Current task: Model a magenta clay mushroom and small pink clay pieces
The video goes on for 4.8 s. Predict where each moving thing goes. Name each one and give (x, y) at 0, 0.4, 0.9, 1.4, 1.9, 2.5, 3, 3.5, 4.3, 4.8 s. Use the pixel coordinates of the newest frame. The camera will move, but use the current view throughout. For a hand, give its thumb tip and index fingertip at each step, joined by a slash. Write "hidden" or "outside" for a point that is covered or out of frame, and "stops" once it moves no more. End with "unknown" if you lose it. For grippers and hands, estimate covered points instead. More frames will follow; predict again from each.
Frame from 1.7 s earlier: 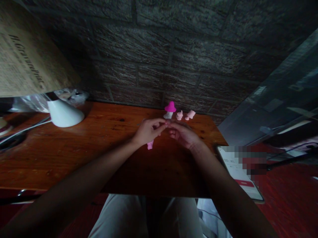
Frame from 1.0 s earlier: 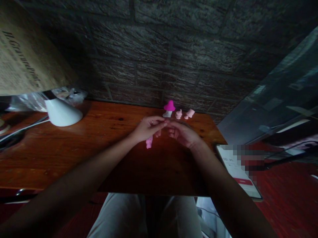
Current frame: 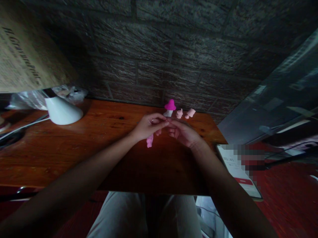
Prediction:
left hand: (169, 125)/(167, 122) (168, 124)/(164, 123) (165, 117)/(163, 119) (165, 118)/(163, 122) (167, 119)/(165, 124) (167, 120)/(166, 124) (168, 118)/(161, 122) (169, 119)/(167, 122) (170, 128)/(169, 129) (169, 127)/(167, 128)
right hand: (167, 121)/(165, 120) (166, 121)/(165, 120) (168, 118)/(165, 119) (167, 121)/(165, 113) (163, 126)/(161, 117) (162, 127)/(161, 118) (167, 119)/(165, 115) (172, 111)/(166, 119) (163, 121)/(164, 123) (164, 121)/(165, 121)

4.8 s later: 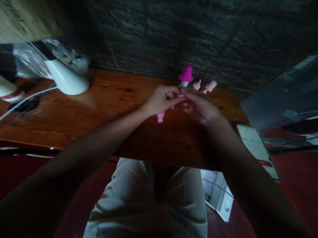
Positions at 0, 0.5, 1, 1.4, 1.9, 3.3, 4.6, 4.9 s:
tiny pink clay piece: (181, 96) (181, 96) (182, 94) (181, 93) (183, 92) (183, 89) stops
left hand: (185, 99)/(181, 101) (184, 99)/(184, 102) (184, 98)/(184, 101) (184, 97)/(184, 100) (185, 97)/(186, 99) (184, 86)/(184, 93) (183, 89)/(182, 88) (182, 88)/(182, 85)
right hand: (180, 89)/(180, 91) (180, 90)/(180, 93) (181, 89)/(181, 92) (181, 90)/(180, 90) (184, 88)/(180, 90) stops

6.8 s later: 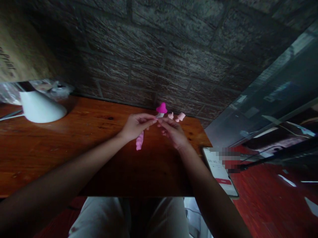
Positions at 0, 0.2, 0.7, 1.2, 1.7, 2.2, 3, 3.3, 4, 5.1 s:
tiny pink clay piece: (157, 119) (157, 119) (159, 118) (158, 130) stops
left hand: (156, 122)/(156, 119) (157, 122)/(156, 118) (155, 118)/(156, 117) (153, 125)/(156, 121) (153, 125)/(156, 122) (153, 125)/(156, 122) (153, 125)/(156, 121) (152, 125)/(153, 121) (147, 127)/(144, 117) (147, 126)/(148, 116)
right hand: (159, 121)/(157, 120) (159, 121)/(157, 120) (161, 119)/(159, 119) (159, 131)/(155, 132) (156, 133)/(153, 133) (156, 133)/(153, 132) (156, 133)/(152, 129) stops

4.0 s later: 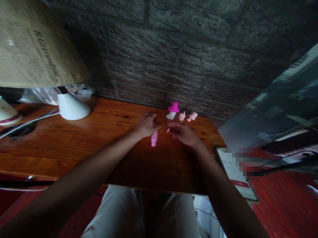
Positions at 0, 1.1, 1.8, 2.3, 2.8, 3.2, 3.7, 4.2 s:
long pink clay strip: (154, 137) (153, 132) (155, 128) (153, 128) (147, 127) (151, 125) (156, 125) (157, 126)
left hand: (159, 126)/(157, 116) (160, 124)/(161, 115) (160, 118)/(166, 117) (163, 118)/(166, 119) (154, 116)/(156, 116) (155, 118)/(153, 113) (159, 123)/(158, 121) (160, 124)/(159, 123)

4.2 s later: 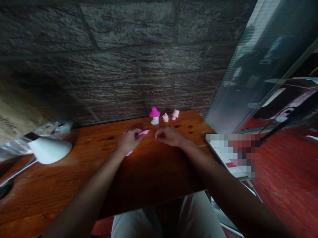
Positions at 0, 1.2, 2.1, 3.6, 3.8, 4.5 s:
left hand: (145, 134)/(145, 134) (144, 134)/(144, 134) (152, 132)/(155, 133) (151, 132)/(152, 128) (150, 130)/(152, 126) (151, 133)/(153, 129)
right hand: (157, 138)/(155, 138) (157, 137)/(155, 138) (152, 130)/(151, 128) (151, 129)/(150, 129) (153, 126)/(151, 125) (151, 130)/(149, 129)

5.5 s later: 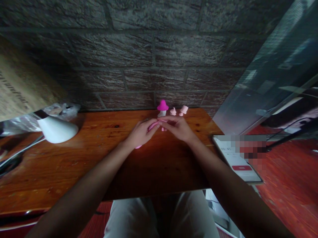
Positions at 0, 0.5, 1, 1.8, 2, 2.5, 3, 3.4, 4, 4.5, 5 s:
long pink clay strip: (150, 130) (149, 130) (146, 136) (147, 136) (148, 135) (146, 134) (146, 135) (143, 135) (137, 133) (136, 127) hidden
small pink clay lump: hidden hidden hidden hidden hidden hidden hidden (174, 114) (170, 120) (164, 125) (161, 123)
left hand: (159, 126)/(161, 125) (161, 122)/(163, 125) (159, 118)/(164, 125) (161, 126)/(161, 132) (161, 126)/(162, 131) (161, 125)/(165, 123) (160, 124)/(162, 124) (157, 121)/(159, 121) (147, 123)/(142, 119) (164, 129)/(164, 118) (161, 127)/(162, 117)
right hand: (159, 124)/(156, 120) (162, 117)/(160, 121) (160, 120)/(157, 121) (164, 115)/(163, 113) (176, 108)/(176, 106) (163, 118)/(164, 115) (160, 121)/(158, 120) (173, 108)/(173, 109) (167, 115)/(167, 116) (162, 119)/(161, 121) (162, 121)/(158, 119)

